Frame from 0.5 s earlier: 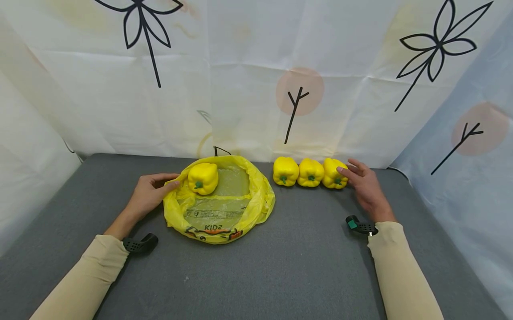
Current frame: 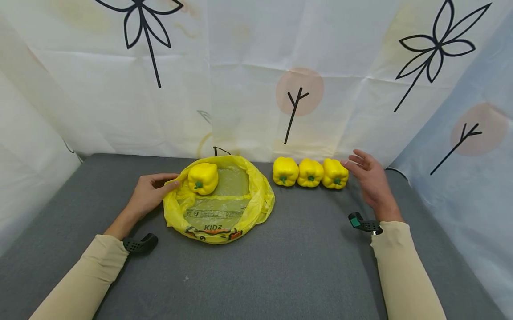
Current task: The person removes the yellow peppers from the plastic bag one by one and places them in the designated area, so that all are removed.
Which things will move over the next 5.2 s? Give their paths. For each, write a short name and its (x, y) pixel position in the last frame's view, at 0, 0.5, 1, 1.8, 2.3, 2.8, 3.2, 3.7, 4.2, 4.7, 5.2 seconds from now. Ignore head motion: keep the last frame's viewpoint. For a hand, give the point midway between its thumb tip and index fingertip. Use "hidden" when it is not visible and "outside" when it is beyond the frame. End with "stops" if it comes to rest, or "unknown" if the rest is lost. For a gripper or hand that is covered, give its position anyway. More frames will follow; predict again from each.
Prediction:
right hand: (350, 154) (346, 148) (328, 145) (286, 139) (259, 139) (231, 145) (215, 156) (208, 167) (204, 171) (204, 169) (206, 166)

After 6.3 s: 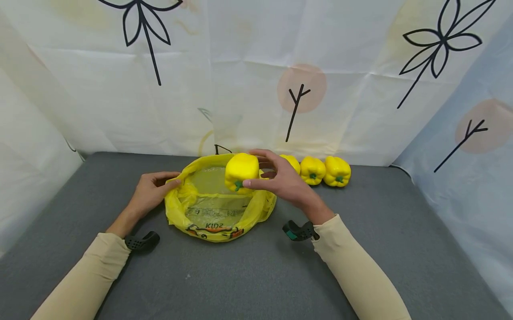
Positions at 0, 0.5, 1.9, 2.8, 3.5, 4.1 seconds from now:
yellow bell pepper: (242, 172) (267, 171) (347, 152) (369, 167) (364, 178) hidden
right hand: (245, 168) (272, 168) (354, 146) (378, 159) (371, 170) unknown

